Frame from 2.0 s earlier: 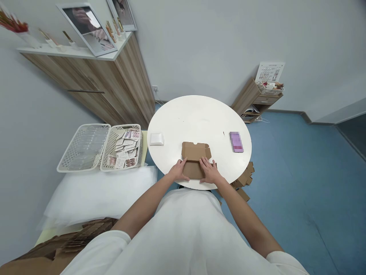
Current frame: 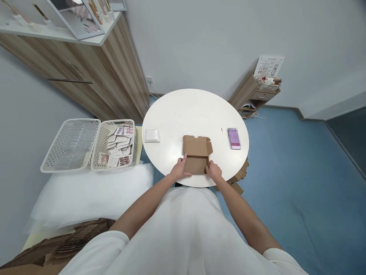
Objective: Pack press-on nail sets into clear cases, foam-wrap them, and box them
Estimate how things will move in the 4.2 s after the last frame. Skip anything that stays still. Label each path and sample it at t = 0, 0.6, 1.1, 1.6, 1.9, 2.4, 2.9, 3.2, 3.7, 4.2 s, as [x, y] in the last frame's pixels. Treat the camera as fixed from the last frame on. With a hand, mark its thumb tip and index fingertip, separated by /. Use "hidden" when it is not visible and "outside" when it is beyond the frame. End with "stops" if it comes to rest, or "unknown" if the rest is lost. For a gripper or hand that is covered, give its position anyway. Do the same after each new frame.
brown cardboard mailer box: [196, 157] [201, 152] [211, 140] stops
white foam-wrapped packet: [152, 135] [152, 135] [152, 135] [152, 135] [152, 135] [152, 135] [153, 136] [156, 140] [190, 147] [212, 147]
left hand: [192, 176]/[187, 154] [197, 163]/[191, 156] [207, 156]/[201, 147] [208, 158]/[199, 147] [203, 159]/[195, 149] [153, 145]/[144, 143] [149, 139]/[147, 136] [151, 142]/[151, 141] [186, 151]/[183, 149] [212, 152]/[207, 145]
right hand: [207, 166]/[209, 166] [212, 162]/[212, 159] [222, 154]/[221, 149] [220, 157]/[221, 149] [222, 158]/[228, 150] [175, 147]/[175, 147] [157, 135]/[161, 134] [161, 139]/[163, 137] [196, 149]/[196, 145] [218, 150]/[216, 148]

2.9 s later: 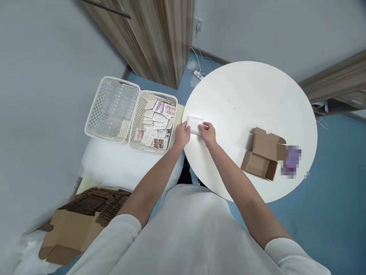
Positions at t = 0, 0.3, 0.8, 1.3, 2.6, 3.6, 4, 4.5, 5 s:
brown cardboard mailer box: [263, 156] [263, 156] [263, 156] [263, 156] [262, 155] [263, 168] [257, 170] [255, 169] [256, 172]
white foam-wrapped packet: [195, 125] [197, 131] [238, 160] [261, 165] [258, 165] hidden hidden hidden hidden
left hand: [189, 127]/[187, 121] [191, 132]/[190, 129] [232, 163]/[227, 157] [260, 173]/[255, 160] [253, 136]/[246, 140] [259, 155]/[255, 157] [251, 173]/[245, 162] [248, 179]/[243, 165] [247, 187]/[248, 168]
right hand: [200, 126]/[203, 124] [203, 132]/[205, 130] [246, 167]/[246, 159] [267, 172]/[265, 168] [298, 147]/[280, 151] [295, 165]/[275, 161] [276, 181]/[269, 171] [265, 185]/[266, 174] [265, 190]/[268, 174]

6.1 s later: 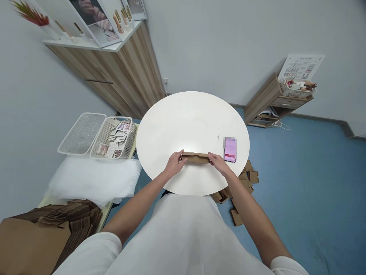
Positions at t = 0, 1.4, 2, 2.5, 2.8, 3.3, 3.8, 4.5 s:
brown cardboard mailer box: [195, 158] [185, 169] [186, 171] [225, 183] [255, 198] [256, 191] hidden hidden
left hand: [185, 159]/[184, 151] [175, 174]/[173, 168] [177, 175]/[176, 166] [215, 185]/[213, 170] [250, 196]/[247, 180] [240, 189]/[240, 178] [187, 184]/[186, 177] [101, 207]/[101, 198]
right hand: [209, 155]/[206, 159] [194, 180]/[197, 172] [192, 179]/[200, 171] [232, 194]/[242, 189] [263, 210]/[272, 210] [268, 208]/[274, 205] [208, 186]/[206, 180] [121, 194]/[124, 191]

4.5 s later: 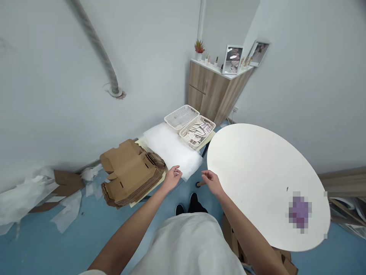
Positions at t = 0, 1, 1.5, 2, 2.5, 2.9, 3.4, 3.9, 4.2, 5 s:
press-on nail set card: hidden hidden hidden [197, 131] [195, 132] [195, 140] [207, 164] [243, 189] [258, 193] [258, 192]
left hand: [181, 173]/[180, 167] [196, 128]/[197, 130] [198, 128]/[199, 130] [195, 129]/[197, 131] [192, 129]/[193, 132] [189, 139]/[190, 138] [202, 165]/[204, 159] [237, 185]/[236, 186] [253, 192]/[250, 192] [256, 184]/[254, 184]
right hand: [203, 175]/[201, 174] [198, 137]/[199, 133] [197, 137]/[198, 133] [197, 136]/[197, 134] [198, 136]/[196, 136] [199, 145]/[197, 146] [212, 172]/[211, 168] [252, 196]/[251, 195] [266, 202]/[264, 201] [268, 196]/[264, 196]

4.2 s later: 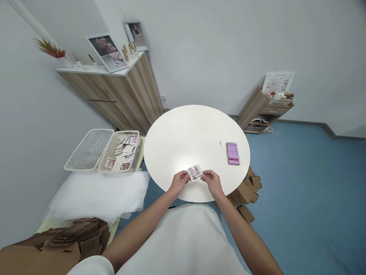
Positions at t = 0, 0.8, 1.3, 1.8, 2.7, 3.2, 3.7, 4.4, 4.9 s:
press-on nail set card: [195, 172] [196, 169] [198, 169] [200, 168] [188, 170] [166, 172] [164, 170] [154, 154] [154, 154]
left hand: [190, 175]/[191, 175] [191, 166]/[192, 164] [194, 168]/[195, 168] [196, 166]/[197, 165] [186, 179]/[183, 166] [163, 178]/[163, 169] [159, 184]/[163, 176] [152, 167]/[153, 159] [152, 168]/[153, 159]
right hand: [203, 175]/[203, 174] [203, 167]/[202, 169] [203, 176]/[205, 170] [205, 177]/[206, 163] [192, 178]/[193, 166] [170, 178]/[171, 169] [165, 187]/[168, 179] [154, 170]/[157, 162] [155, 170]/[158, 162]

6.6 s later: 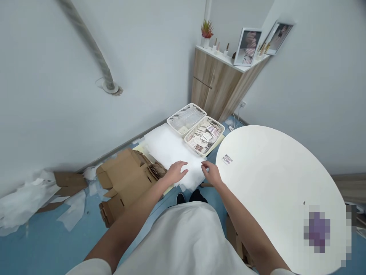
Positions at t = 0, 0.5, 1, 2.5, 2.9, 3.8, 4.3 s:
clear plastic case: hidden hidden hidden [217, 180] [246, 199] [287, 227] [283, 223]
left hand: [187, 170]/[188, 164] [184, 139]/[184, 136] [186, 128]/[187, 122] [212, 181]/[210, 178] [243, 203]/[238, 196] [282, 226]/[272, 216] [281, 222]/[275, 219]
right hand: [203, 167]/[200, 163] [196, 134]/[197, 130] [190, 127]/[189, 126] [222, 187]/[222, 182] [250, 213]/[256, 205] [304, 234]/[291, 228] [294, 229]/[291, 220]

